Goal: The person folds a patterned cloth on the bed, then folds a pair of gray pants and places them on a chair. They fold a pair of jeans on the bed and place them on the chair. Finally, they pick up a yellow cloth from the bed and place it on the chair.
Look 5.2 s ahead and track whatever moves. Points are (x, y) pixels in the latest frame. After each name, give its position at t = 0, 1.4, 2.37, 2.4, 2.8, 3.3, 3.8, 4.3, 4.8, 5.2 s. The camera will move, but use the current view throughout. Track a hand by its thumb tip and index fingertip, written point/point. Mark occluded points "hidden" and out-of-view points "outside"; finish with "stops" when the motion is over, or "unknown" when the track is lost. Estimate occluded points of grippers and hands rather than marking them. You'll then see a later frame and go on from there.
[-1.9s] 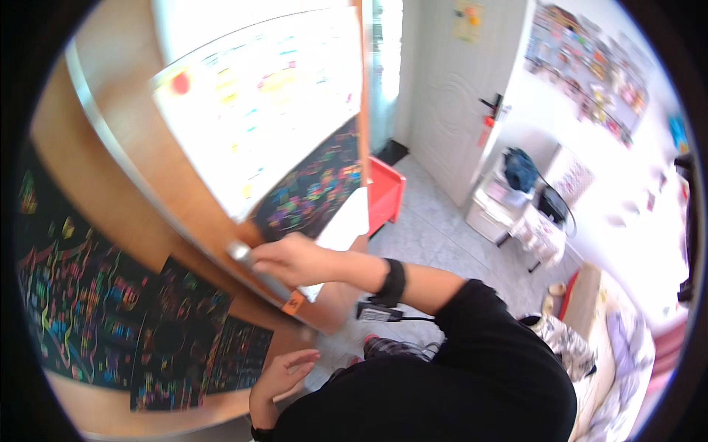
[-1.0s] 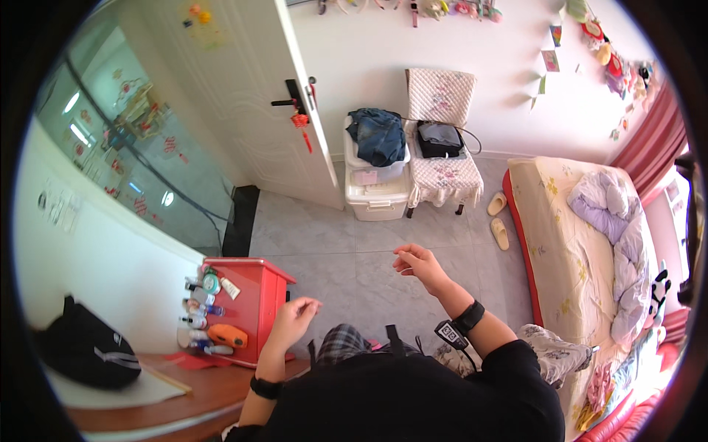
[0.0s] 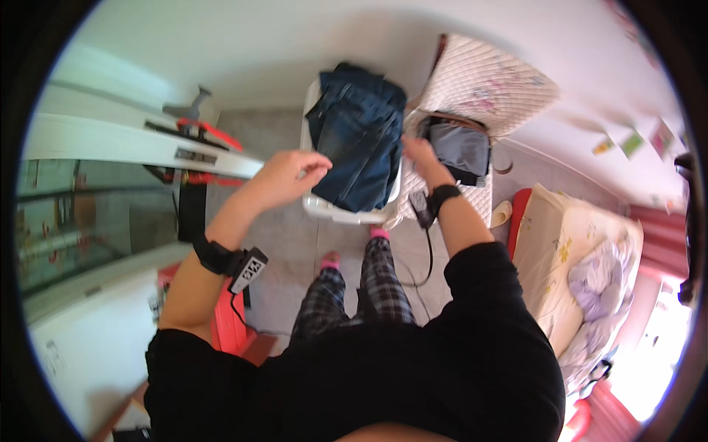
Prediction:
blue denim jeans: (357, 135) (320, 177) (146, 338) (157, 342) (243, 403) (370, 404) (522, 325) (551, 295) (517, 311) (501, 339)
left hand: (322, 173)/(325, 167) (255, 243)/(252, 219) unknown
right hand: (399, 137)/(403, 143) (386, 127)/(387, 104) unknown

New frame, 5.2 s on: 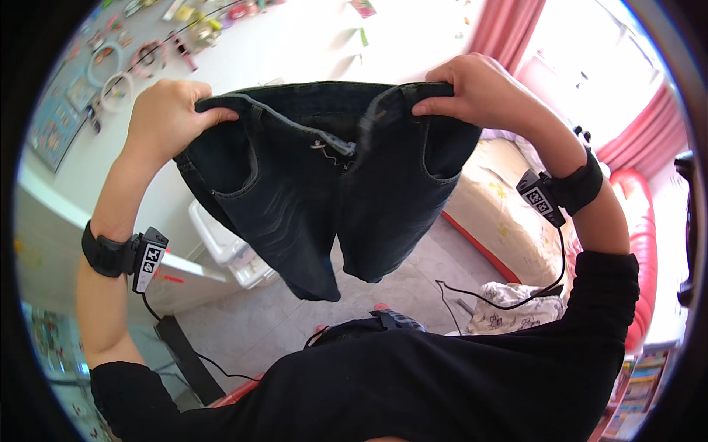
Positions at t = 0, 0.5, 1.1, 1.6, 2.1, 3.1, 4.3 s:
blue denim jeans: (335, 188) (441, 167) (502, 150) (510, 132) (510, 134) (576, 158) (518, 101)
left hand: (230, 115)/(197, 111) (395, 75)/(373, 62) (508, 79)/(494, 71) (526, 72)/(516, 63) (539, 75)/(535, 62) (451, 138)/(451, 134) (440, 181)/(435, 184)
right hand: (425, 111)/(443, 100) (530, 142)/(542, 138) (566, 135)/(565, 125) (557, 128)/(557, 110) (536, 81)/(538, 83) unknown

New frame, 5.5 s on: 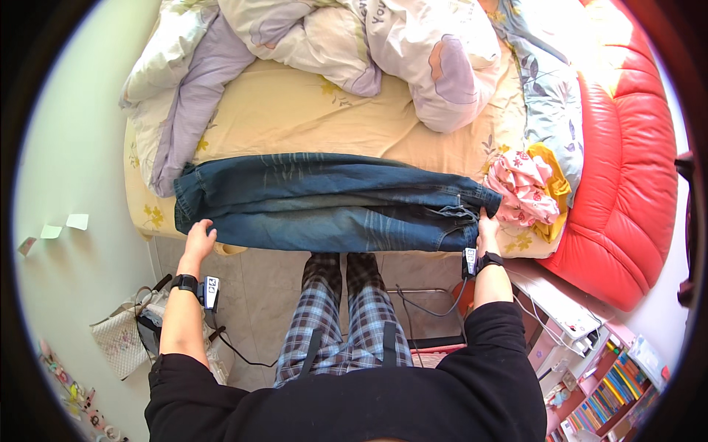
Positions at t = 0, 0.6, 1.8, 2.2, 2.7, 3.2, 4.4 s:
blue denim jeans: (337, 204) (330, 212) (323, 240) (323, 240) (323, 240) (330, 236) (348, 181)
lilac and white duvet: (326, 46) (326, 46) (326, 60) (350, 69) (353, 46) (144, 115) (144, 115)
left hand: (214, 231)/(210, 223) (208, 192)/(200, 173) (140, 88)/(125, 88) (184, 136)/(170, 136) (181, 144)/(169, 135) (189, 210)/(182, 222) (202, 129)/(190, 130)
right hand: (481, 207)/(482, 207) (443, 89)/(467, 77) outside/(511, 3) (442, 68)/(452, 63) (413, 49)/(397, 27) (513, 186)/(516, 184) (495, 159)/(498, 155)

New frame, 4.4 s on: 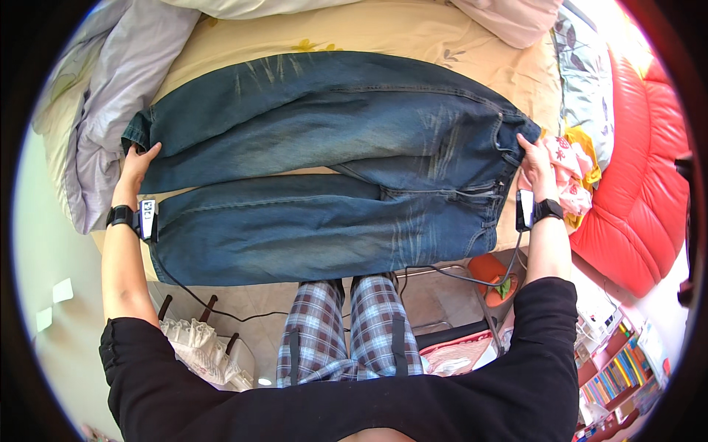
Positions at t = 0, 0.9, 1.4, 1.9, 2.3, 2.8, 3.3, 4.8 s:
blue denim jeans: (343, 166) (327, 159) (335, 159) (336, 152) (315, 138) (318, 155) (325, 179) (319, 167)
left hand: (154, 145)/(142, 147) (92, 88)/(97, 87) (161, 209)/(140, 204) (193, 261)/(185, 275) (152, 210)/(133, 206) (150, 137)/(126, 138) (128, 176)/(134, 181) (94, 153)/(99, 155)
right hand: (518, 132)/(519, 125) (556, 129)/(547, 125) (499, 226)/(503, 223) (508, 241)/(511, 240) (467, 195)/(470, 176) (409, 180)/(395, 164) (495, 148)/(501, 129) (549, 163)/(551, 158)

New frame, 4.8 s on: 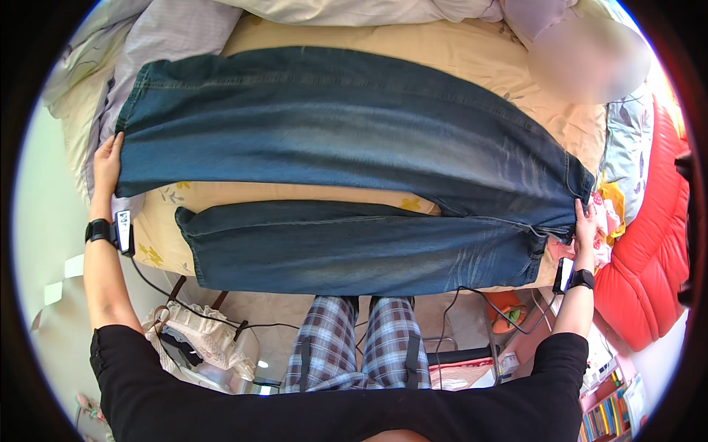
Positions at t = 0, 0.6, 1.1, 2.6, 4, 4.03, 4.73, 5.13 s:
blue denim jeans: (354, 177) (363, 182) (361, 168) (374, 174) (361, 172) (358, 171) (370, 170) (381, 163)
left hand: (119, 134)/(125, 137) (160, 108)/(156, 116) (126, 80)/(131, 74) (173, 221)/(159, 221) (205, 218)/(198, 203) (205, 219)/(199, 206) (189, 188)/(170, 179) (216, 256)/(225, 257)
right hand: (575, 200)/(578, 194) (580, 162)/(587, 152) (589, 166)/(594, 165) (522, 255)/(535, 244) (408, 212)/(406, 204) (409, 210)/(410, 205) (474, 200)/(482, 186) (527, 264)/(517, 263)

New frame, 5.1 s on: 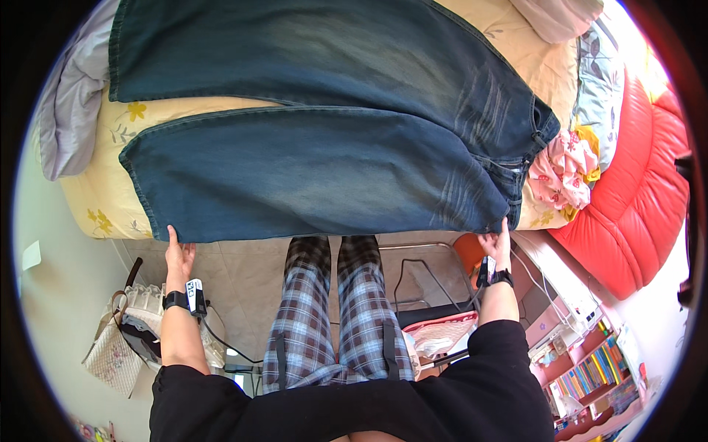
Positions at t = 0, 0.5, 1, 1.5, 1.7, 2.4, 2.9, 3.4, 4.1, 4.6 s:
blue denim jeans: (343, 116) (328, 125) (325, 120) (321, 84) (315, 93) (319, 99) (326, 98) (331, 206) (325, 124) (323, 131)
left hand: (169, 228)/(179, 230) (130, 247)/(132, 246) (102, 235)/(101, 221) (64, 102)/(65, 107) (95, 52)/(87, 58) (119, 29)/(117, 14) (98, 50)/(95, 51) (58, 233)/(64, 225) (97, 112)/(78, 102) (143, 172)/(153, 172)
right hand: (503, 218)/(491, 218) (498, 234)/(515, 226) (497, 242)/(499, 228) (539, 203)/(532, 191) (537, 187)/(536, 184) (541, 162)/(537, 156) (556, 173)/(556, 166) (572, 249)/(576, 236) (556, 151)/(550, 146) (518, 185)/(518, 180)

